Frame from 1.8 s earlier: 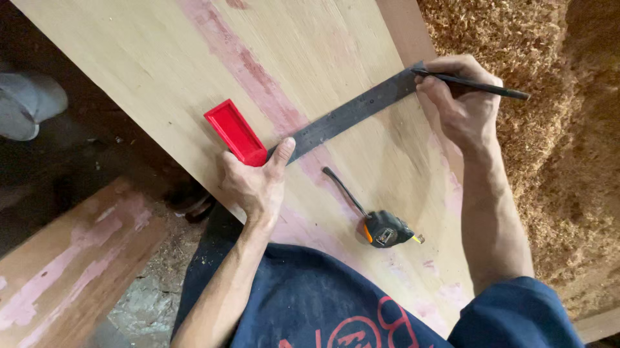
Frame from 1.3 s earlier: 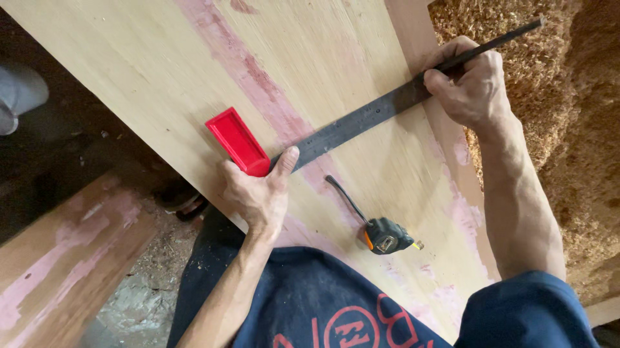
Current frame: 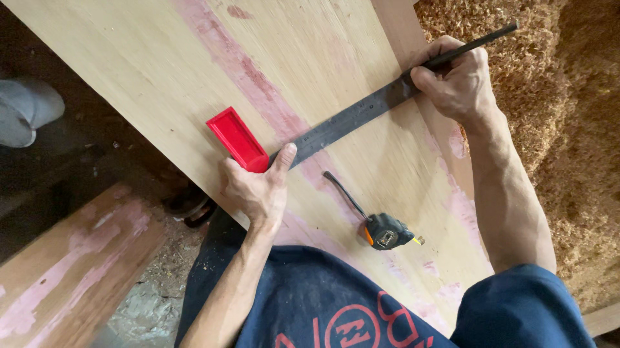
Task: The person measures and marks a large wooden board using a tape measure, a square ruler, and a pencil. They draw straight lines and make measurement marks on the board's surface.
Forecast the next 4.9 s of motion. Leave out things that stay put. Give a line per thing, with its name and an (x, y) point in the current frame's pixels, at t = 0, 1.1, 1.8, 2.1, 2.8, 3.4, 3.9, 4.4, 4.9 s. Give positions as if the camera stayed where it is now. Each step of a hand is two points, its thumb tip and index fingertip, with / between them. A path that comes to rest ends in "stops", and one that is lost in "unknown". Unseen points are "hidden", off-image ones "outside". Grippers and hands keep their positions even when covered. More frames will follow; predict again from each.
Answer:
metal try square with red handle: (319, 137) (289, 149) (286, 146) (287, 146) (289, 145) (287, 145) (286, 145) (286, 143) (261, 149)
black pencil: (459, 51) (488, 69) (452, 67) (439, 52) (434, 59) (426, 57) (421, 61) (418, 61) (430, 46)
left hand: (293, 145)/(249, 160) (259, 161)/(214, 171) (262, 153)/(216, 167) (262, 154)/(215, 168) (262, 152)/(216, 166) (263, 153)/(218, 166) (262, 153)/(218, 166) (261, 153)/(218, 167) (237, 158)/(195, 175)
right hand: (418, 73)/(417, 66) (445, 71)/(446, 66) (409, 77)/(408, 70) (399, 72)/(398, 66) (393, 79)/(394, 72) (389, 76)/(388, 72) (384, 80)/(382, 76) (383, 75)/(382, 73) (392, 57)/(392, 51)

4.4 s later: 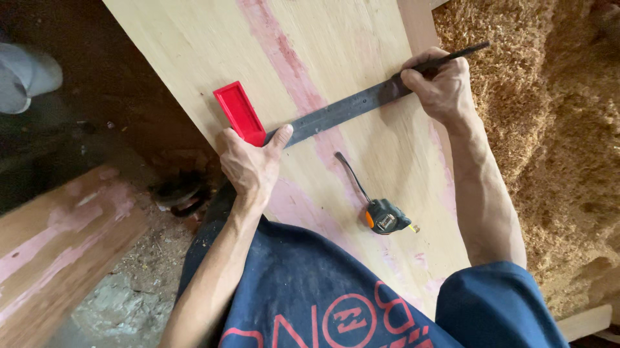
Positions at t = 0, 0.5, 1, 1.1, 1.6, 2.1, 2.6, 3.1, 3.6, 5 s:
metal try square with red handle: (313, 123) (288, 126) (290, 125) (290, 124) (290, 125) (290, 125) (291, 125) (292, 126) (279, 131) (276, 132)
black pencil: (441, 61) (453, 49) (450, 50) (451, 49) (417, 48) (416, 45) (410, 51) (408, 53) (461, 82) (395, 62)
left hand: (290, 129)/(244, 139) (265, 132)/(218, 145) (265, 128)/(222, 141) (265, 129)/(222, 140) (267, 129)/(221, 142) (267, 130)/(224, 144) (267, 129)/(224, 144) (268, 131)/(225, 143) (257, 135)/(214, 147) (252, 138)/(213, 149)
right hand: (409, 71)/(407, 69) (419, 55)/(419, 51) (414, 53)/(415, 50) (416, 53)/(416, 49) (383, 67)/(384, 65) (384, 67)/(385, 64) (379, 71)/(380, 69) (380, 71)/(380, 69) (427, 81)/(429, 78) (365, 78)/(364, 75)

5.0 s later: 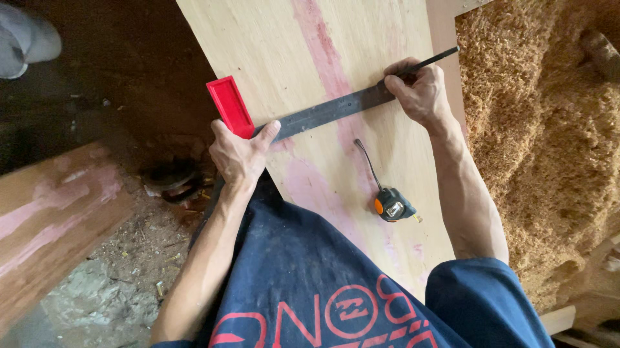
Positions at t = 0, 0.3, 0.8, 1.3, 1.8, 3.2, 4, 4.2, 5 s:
metal try square with red handle: (299, 121) (299, 122) (300, 120) (299, 121) (285, 123) (282, 125) (283, 125) (284, 125) (265, 137)
black pencil: (418, 66) (419, 67) (418, 66) (414, 67) (444, 71) (397, 67) (396, 67) (394, 67) (429, 72)
left hand: (277, 124)/(235, 132) (277, 124)/(235, 132) (279, 124)/(235, 132) (278, 123)/(236, 131) (263, 125)/(219, 134) (261, 127)/(216, 135) (261, 128)/(217, 135) (261, 128)/(218, 137) (242, 139)/(199, 146)
right hand: (390, 78)/(387, 75) (390, 79)/(387, 76) (386, 80)/(385, 78) (385, 79)/(383, 78) (412, 74)/(410, 70) (369, 80)/(370, 79) (367, 79)/(367, 78) (365, 81)/(366, 79) (398, 74)/(397, 73)

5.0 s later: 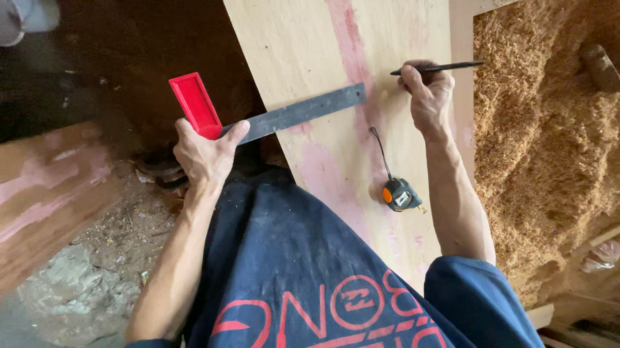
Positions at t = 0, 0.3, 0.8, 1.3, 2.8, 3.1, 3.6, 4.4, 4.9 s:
metal try square with red handle: (269, 123) (270, 122) (272, 121) (273, 121) (275, 122) (274, 121) (254, 127) stops
black pencil: (437, 68) (431, 77) (419, 84) (392, 73) (387, 73) (391, 67) (427, 81) (414, 85) (394, 94)
left hand: (246, 123)/(200, 128) (248, 122)/(201, 130) (250, 121)/(205, 127) (252, 120)/(205, 128) (252, 122)/(206, 129) (252, 121)/(206, 128) (231, 125)/(187, 132) stops
right hand: (407, 68)/(405, 67) (402, 75)/(400, 74) (390, 83)/(391, 78) (365, 85)/(363, 81) (360, 83)/(359, 82) (364, 79)/(362, 76) (398, 80)/(398, 78) (387, 84)/(386, 83) (369, 91)/(368, 88)

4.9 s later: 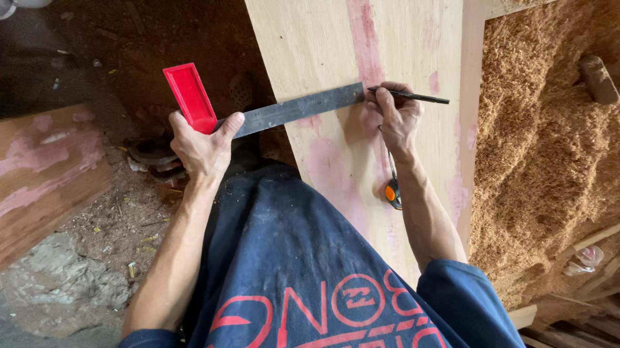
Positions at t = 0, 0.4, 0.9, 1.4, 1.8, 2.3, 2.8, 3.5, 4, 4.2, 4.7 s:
metal try square with red handle: (264, 117) (267, 118) (268, 119) (269, 118) (269, 117) (268, 117) (270, 116) (269, 116) (248, 119) stops
black pencil: (408, 95) (408, 97) (400, 94) (381, 62) (379, 61) (375, 60) (375, 62) (396, 58) (398, 78) (397, 78) (377, 74)
left hand: (242, 113)/(198, 118) (244, 113)/(200, 117) (245, 114)/(200, 117) (245, 114)/(202, 120) (245, 113)/(203, 119) (243, 113)/(202, 120) (245, 113)/(204, 120) (244, 111)/(203, 115) (222, 115)/(179, 121) stops
right hand: (383, 90)/(381, 86) (382, 92)/(382, 88) (371, 90)/(371, 85) (356, 76)/(356, 75) (355, 74)/(356, 73) (353, 73)/(353, 74) (351, 78)/(352, 77) (365, 66)/(363, 68) (368, 81)/(367, 80) (368, 80)/(367, 78) (348, 79)/(347, 74)

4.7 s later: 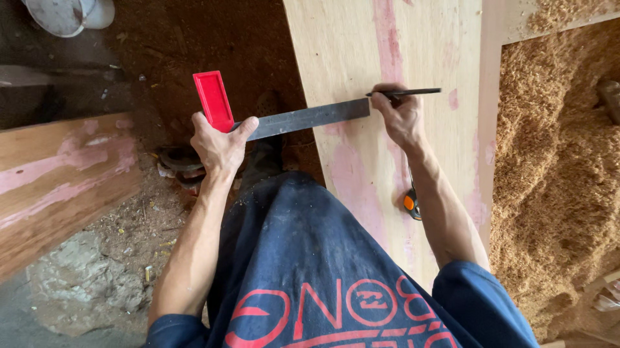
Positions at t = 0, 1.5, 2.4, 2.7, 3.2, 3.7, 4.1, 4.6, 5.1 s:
metal try square with red handle: (279, 124) (281, 121) (277, 128) (262, 134) stops
black pencil: (404, 92) (389, 83) (398, 81) (404, 91) (399, 117) (397, 118) (394, 108) (371, 86) (369, 85)
left hand: (255, 118)/(215, 120) (256, 116)/(218, 119) (253, 122)/(216, 124) (237, 129)/(199, 133) stops
right hand: (375, 95)/(374, 91) (361, 92)/(361, 91) (369, 88)/(368, 88) (376, 94)/(375, 92) (373, 111)/(372, 108) (371, 112)/(371, 109) (366, 106)/(366, 101) (345, 94)/(347, 94) (344, 94)/(346, 94)

